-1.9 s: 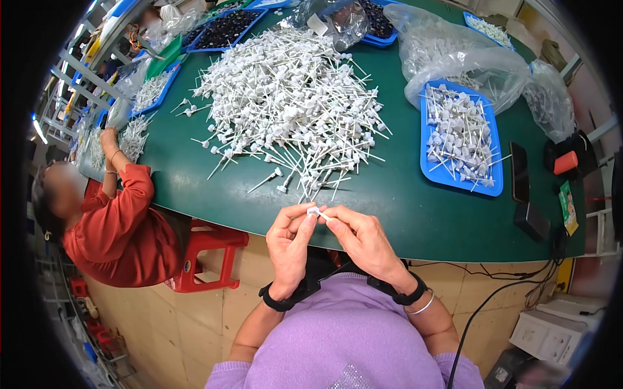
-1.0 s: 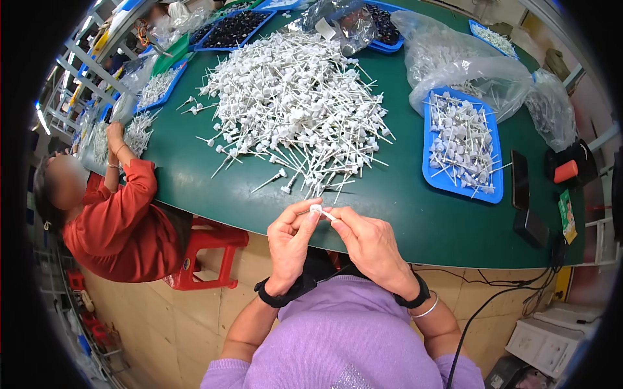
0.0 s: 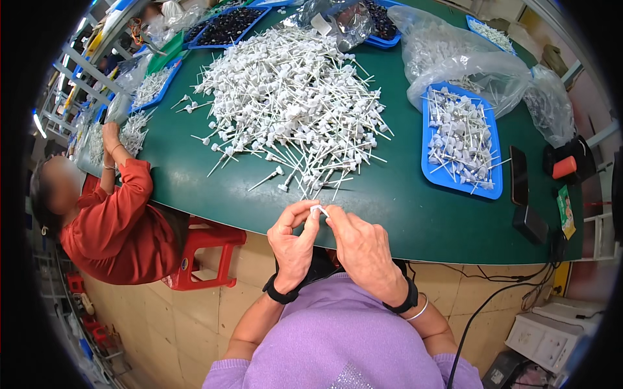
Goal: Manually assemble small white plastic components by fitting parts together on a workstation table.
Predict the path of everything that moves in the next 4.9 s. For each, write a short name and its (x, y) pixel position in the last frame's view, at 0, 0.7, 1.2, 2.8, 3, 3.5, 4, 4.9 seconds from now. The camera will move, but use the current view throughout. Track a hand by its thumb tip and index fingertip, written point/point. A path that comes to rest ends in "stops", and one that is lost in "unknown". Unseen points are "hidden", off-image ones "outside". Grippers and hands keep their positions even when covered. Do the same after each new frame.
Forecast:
white-tipped tweezers: (325, 212) (327, 213) (342, 213) (356, 209) (328, 212) stops
white plastic component with stem: (273, 174) (273, 174) (273, 174) (295, 192) (315, 202) (322, 210) stops
left hand: (316, 212)/(314, 202) (317, 213)/(316, 202) (313, 210)/(315, 197) (291, 198)/(285, 192) (313, 212)/(310, 199) (322, 221)/(323, 205) stops
right hand: (332, 223)/(330, 212) (334, 224)/(333, 215) (349, 222)/(351, 215) (358, 218)/(356, 208) (335, 221)/(331, 205) (341, 225)/(334, 207) (341, 225)/(334, 208) (339, 224)/(337, 212)

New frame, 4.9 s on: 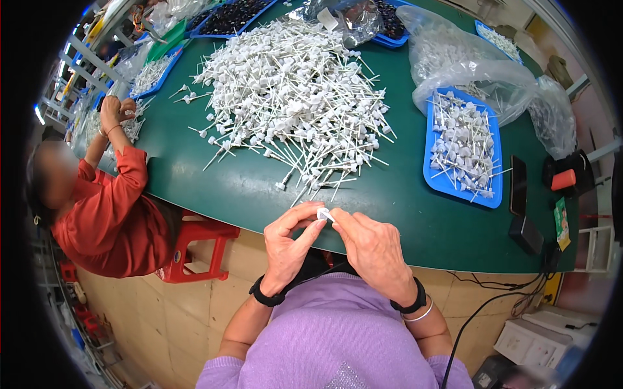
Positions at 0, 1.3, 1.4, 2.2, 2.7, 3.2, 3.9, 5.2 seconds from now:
white-tipped tweezers: (330, 217) (334, 217) (333, 217) (332, 219) (331, 219) (329, 218) (331, 224) (349, 218)
right hand: (337, 227)/(335, 215) (337, 226)/(340, 218) (336, 226)/(339, 217) (338, 226)/(336, 216) (335, 226)/(334, 217) (344, 233)/(335, 213) (335, 225)/(325, 234) (359, 231)/(356, 216)

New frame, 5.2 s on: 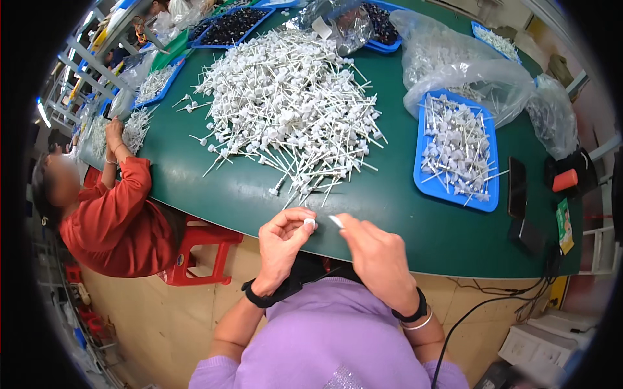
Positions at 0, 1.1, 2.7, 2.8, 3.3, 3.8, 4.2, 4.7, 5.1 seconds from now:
white-tipped tweezers: (337, 222) hidden (322, 220) stops
white plastic component with stem: hidden (323, 192) (314, 216) (314, 216) (314, 217) (314, 216) (310, 217) stops
left hand: (313, 224)/(313, 216) (282, 213)/(290, 208) (312, 225)/(321, 207) (312, 224)/(320, 206) (313, 225)/(320, 207) (313, 225)/(318, 206) (310, 225)/(312, 204) (305, 222)/(309, 208) (306, 220)/(308, 207)
right hand: (347, 234)/(343, 220) (336, 194)/(335, 189) (328, 233)/(322, 217) (328, 232)/(323, 216) (328, 232)/(324, 215) (328, 232)/(325, 217) (327, 229)/(325, 217) (322, 228)/(321, 222) (321, 225)/(317, 229)

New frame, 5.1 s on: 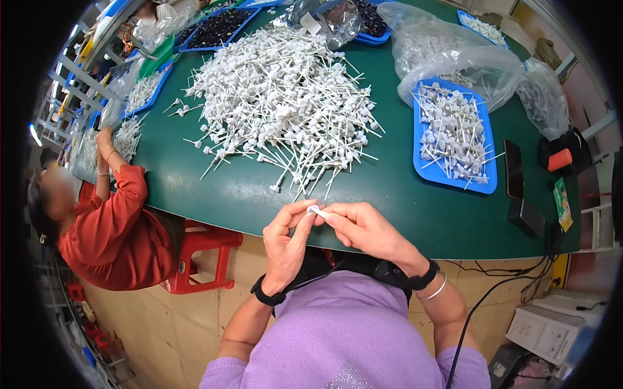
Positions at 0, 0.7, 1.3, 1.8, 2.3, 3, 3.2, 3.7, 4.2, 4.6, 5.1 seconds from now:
white-tipped tweezers: (324, 215) (322, 210) (326, 213) (322, 211) (330, 214) (399, 213) (399, 212) (378, 211) (348, 201) (349, 211) (350, 208)
left hand: (311, 215)/(312, 201) (314, 214)/(306, 200) (311, 213)/(310, 201) (308, 210)/(310, 199) (309, 207)/(313, 198) (424, 137)/(423, 110) (353, 138)/(355, 131) (332, 166)/(330, 162) (328, 218)/(326, 208) (328, 223)/(326, 220) (333, 220)/(328, 214)
right hand: (327, 219)/(322, 223) (328, 220)/(331, 211) (329, 217)/(326, 209) (328, 214)/(319, 226) (335, 224)/(331, 215) (399, 220)/(394, 212) (398, 219)/(394, 212) (378, 219)/(377, 208) (341, 217)/(337, 198) (345, 220)/(338, 208) (347, 217)/(343, 198)

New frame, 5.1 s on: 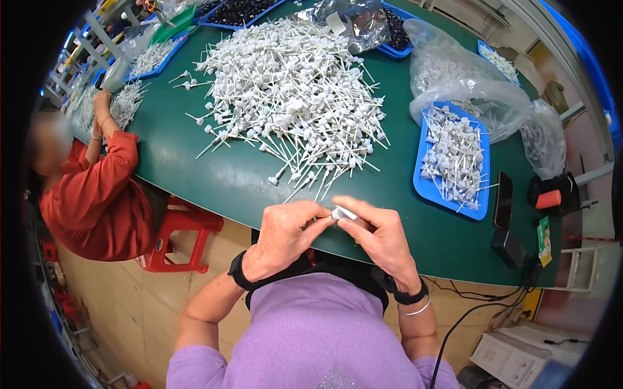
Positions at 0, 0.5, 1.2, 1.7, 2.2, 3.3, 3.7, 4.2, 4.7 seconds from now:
white-tipped tweezers: (348, 213) (343, 221) (340, 218) (338, 219) (337, 218) (337, 219) (335, 219) stops
white plastic component with stem: (337, 214) (335, 215) (331, 216) (328, 216) (328, 217) (325, 217) stops
right hand: (343, 221)/(342, 202) (345, 231)/(347, 209) (347, 229)/(344, 213) (347, 231)/(342, 213) (346, 230)/(343, 215) (343, 227)/(342, 218) (341, 230)/(340, 217) (341, 230)/(340, 217) (338, 223)/(334, 228)

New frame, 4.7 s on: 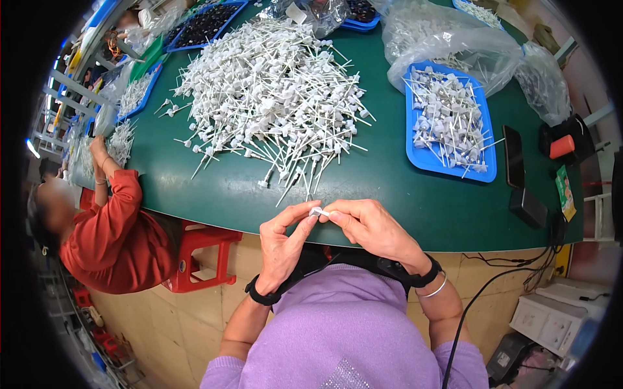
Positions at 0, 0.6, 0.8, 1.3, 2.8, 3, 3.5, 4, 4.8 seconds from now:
left hand: (315, 218)/(316, 201) (314, 219)/(314, 202) (314, 220)/(312, 202) (313, 216)/(307, 200) (309, 215)/(303, 199) stops
right hand: (331, 214)/(330, 219) (331, 216)/(330, 217) (332, 218)/(335, 216) (327, 220)/(332, 215) (327, 216)/(323, 204) stops

